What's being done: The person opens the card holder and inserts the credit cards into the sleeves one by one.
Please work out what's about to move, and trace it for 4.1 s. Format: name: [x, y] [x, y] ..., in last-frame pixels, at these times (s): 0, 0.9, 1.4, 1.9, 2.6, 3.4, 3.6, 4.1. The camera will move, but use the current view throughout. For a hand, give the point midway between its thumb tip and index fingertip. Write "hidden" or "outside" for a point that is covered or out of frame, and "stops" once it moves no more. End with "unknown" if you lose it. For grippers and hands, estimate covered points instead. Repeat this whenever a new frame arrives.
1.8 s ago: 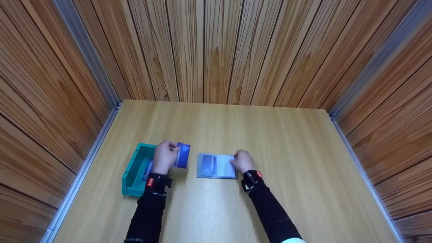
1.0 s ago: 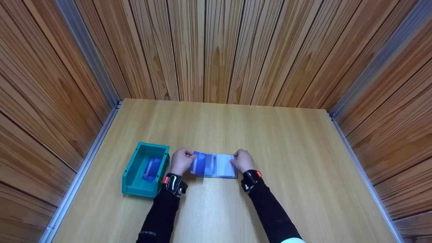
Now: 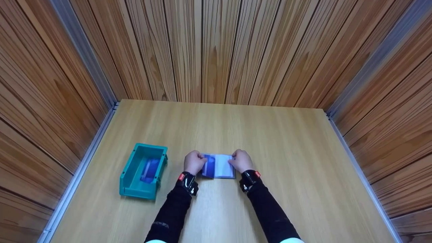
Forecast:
blue credit card: [209, 166] [212, 165] [212, 164] [215, 165] [220, 165] [223, 165] stops
left hand: [207, 160] [211, 158] [211, 157] [213, 158] [218, 160] [219, 162] [219, 162] [217, 159]

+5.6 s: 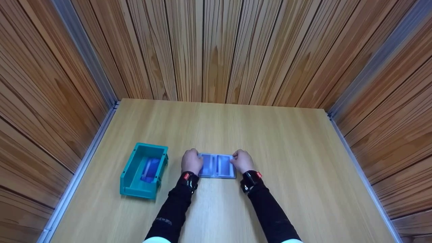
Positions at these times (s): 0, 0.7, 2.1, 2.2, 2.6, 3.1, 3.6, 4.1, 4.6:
right hand: [235, 159] [235, 160] [232, 154] [232, 154] [230, 156] [231, 156] [231, 156] [231, 154] [225, 151]

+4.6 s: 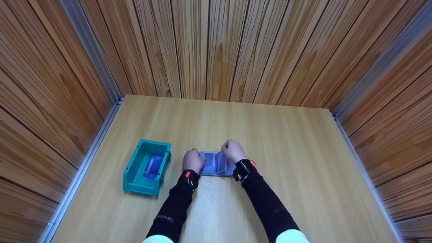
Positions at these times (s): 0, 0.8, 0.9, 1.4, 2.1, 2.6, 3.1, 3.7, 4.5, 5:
right hand: [228, 150] [219, 148] [219, 148] [217, 153] [217, 156] [217, 156] [217, 157] [225, 154] [238, 154] [240, 158]

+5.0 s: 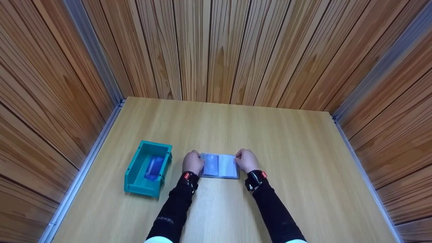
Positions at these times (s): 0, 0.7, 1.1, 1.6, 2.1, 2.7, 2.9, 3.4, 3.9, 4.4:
left hand: [205, 159] [205, 159] [205, 159] [202, 157] [200, 148] [184, 144] [174, 144] [161, 148] [160, 155] [160, 158]

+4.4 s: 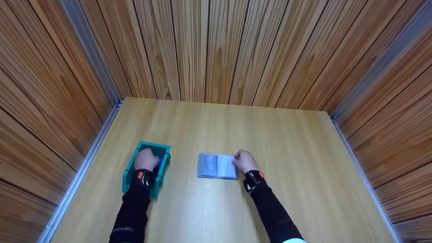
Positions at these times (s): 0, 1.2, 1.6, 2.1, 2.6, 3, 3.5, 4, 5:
blue credit card: hidden hidden hidden hidden hidden [157, 162] [157, 160] [156, 159] [153, 154]
left hand: [159, 158] [160, 163] [159, 163] [158, 162] [158, 160] [156, 156] [156, 155] [154, 154] [152, 150]

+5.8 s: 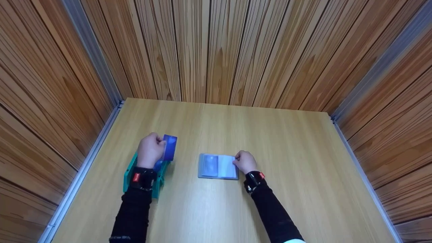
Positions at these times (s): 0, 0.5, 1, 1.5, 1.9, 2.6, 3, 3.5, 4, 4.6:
blue credit card: [169, 148] [183, 151] [193, 152] [202, 154] [208, 156] [215, 158] [216, 158] [217, 159] [218, 159] [222, 159]
left hand: [166, 142] [181, 145] [190, 147] [198, 150] [205, 151] [212, 153] [213, 155] [214, 155] [214, 154] [209, 154]
right hand: [238, 161] [238, 161] [238, 161] [238, 158] [238, 149] [229, 152] [226, 154] [226, 156] [227, 155] [231, 156]

